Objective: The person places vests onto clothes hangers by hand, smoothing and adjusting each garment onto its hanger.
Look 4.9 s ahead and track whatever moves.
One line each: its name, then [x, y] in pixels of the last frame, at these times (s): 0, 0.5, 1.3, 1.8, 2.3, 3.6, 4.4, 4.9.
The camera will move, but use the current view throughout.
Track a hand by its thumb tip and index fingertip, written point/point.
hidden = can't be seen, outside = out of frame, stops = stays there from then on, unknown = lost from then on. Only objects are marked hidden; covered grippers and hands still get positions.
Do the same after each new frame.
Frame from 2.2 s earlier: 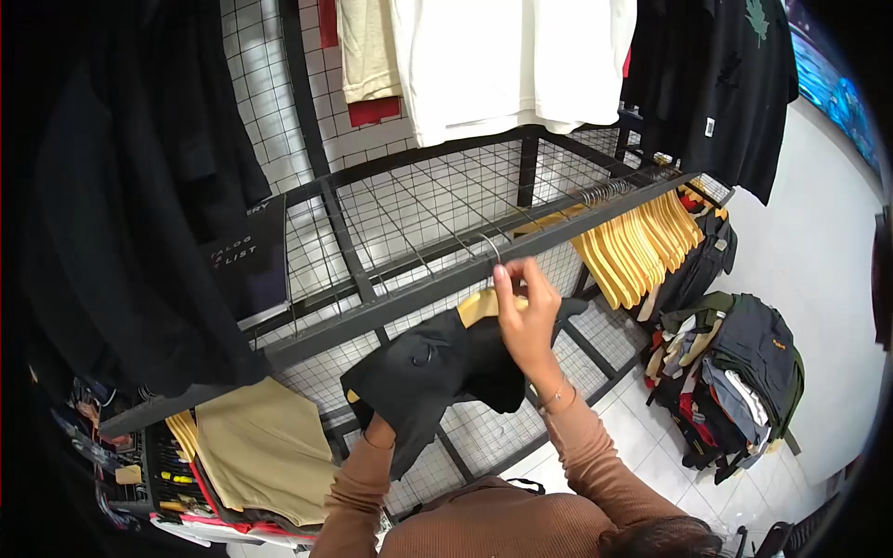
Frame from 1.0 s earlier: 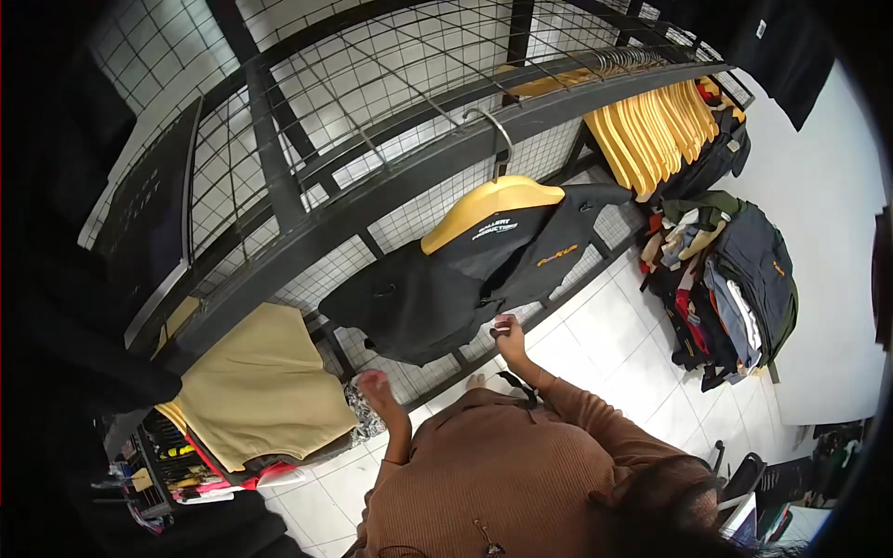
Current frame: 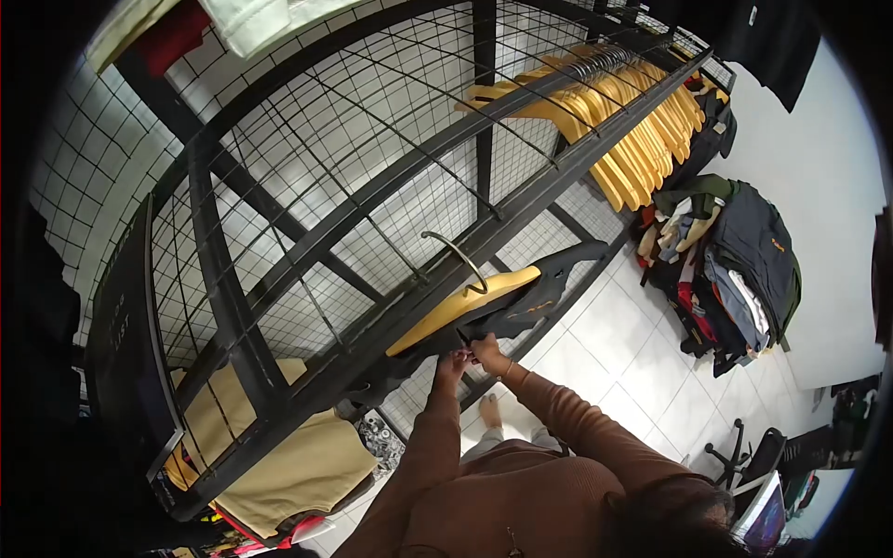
black vest with orange logo: [474, 328] [467, 340] [469, 363] [485, 402] [501, 456] [445, 409] [466, 397] [481, 359]
wooden clothes hanger: [467, 297] [467, 297] [470, 292] [484, 333] [517, 401] [464, 317] [462, 313] [471, 292]
left hand: [451, 341]/[458, 343] [452, 341]/[459, 342] [364, 344]/[344, 316] [406, 442]/[404, 405] [470, 490]/[457, 414] [410, 504]/[420, 428] [412, 485]/[409, 415] [422, 412]/[407, 346]
right hand: [469, 343]/[466, 342] [478, 348]/[470, 345] [571, 295]/[576, 274] [577, 311]/[594, 275] [499, 509]/[496, 453] [385, 432]/[398, 399] [462, 401]/[481, 374] [519, 288]/[546, 233]

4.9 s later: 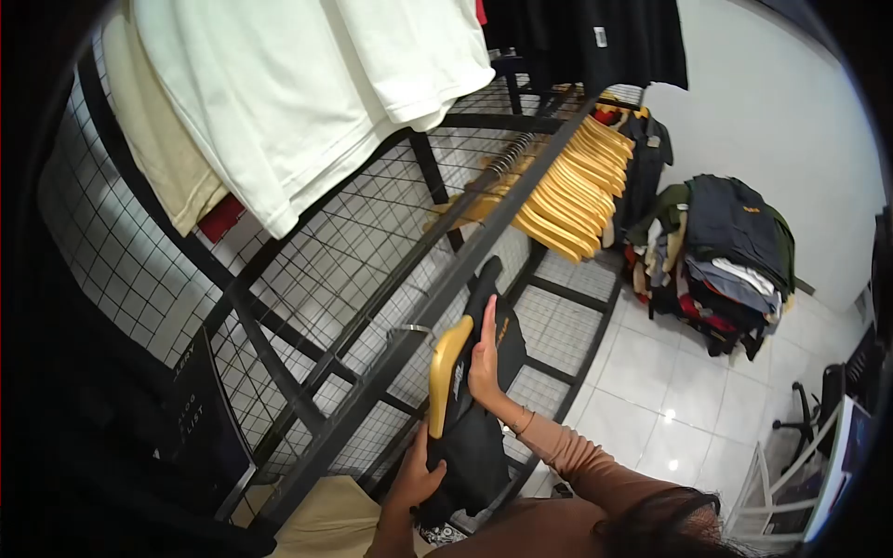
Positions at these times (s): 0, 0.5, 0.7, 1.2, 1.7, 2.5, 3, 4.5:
black vest with orange logo: [477, 405] [467, 415] [467, 430] [472, 398] [477, 398] [431, 463] [443, 460] [494, 384]
wooden clothes hanger: [446, 352] [432, 374] [427, 390] [432, 369] [432, 366] [435, 371] [428, 389] [438, 358]
left hand: [447, 460]/[422, 410] [437, 465]/[416, 419] [443, 467]/[424, 425] [423, 453]/[408, 426] [416, 453]/[403, 433] [405, 499]/[358, 451] [339, 541]/[329, 496] [423, 429]/[413, 421]
right hand: [484, 343]/[497, 300] [472, 347]/[482, 310] [475, 356]/[483, 343] [476, 301]/[469, 291] [487, 286]/[484, 278] [458, 430]/[440, 383] [389, 518]/[372, 477] [502, 296]/[496, 280]

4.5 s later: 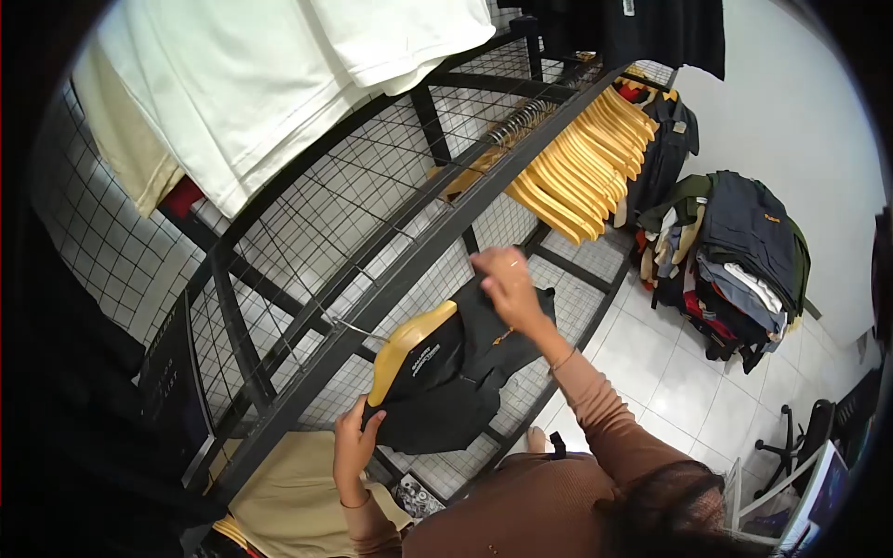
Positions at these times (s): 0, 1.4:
left hand: [383, 410]/[375, 400] [399, 420]/[388, 409]
right hand: [481, 280]/[478, 261] [472, 347]/[497, 324]

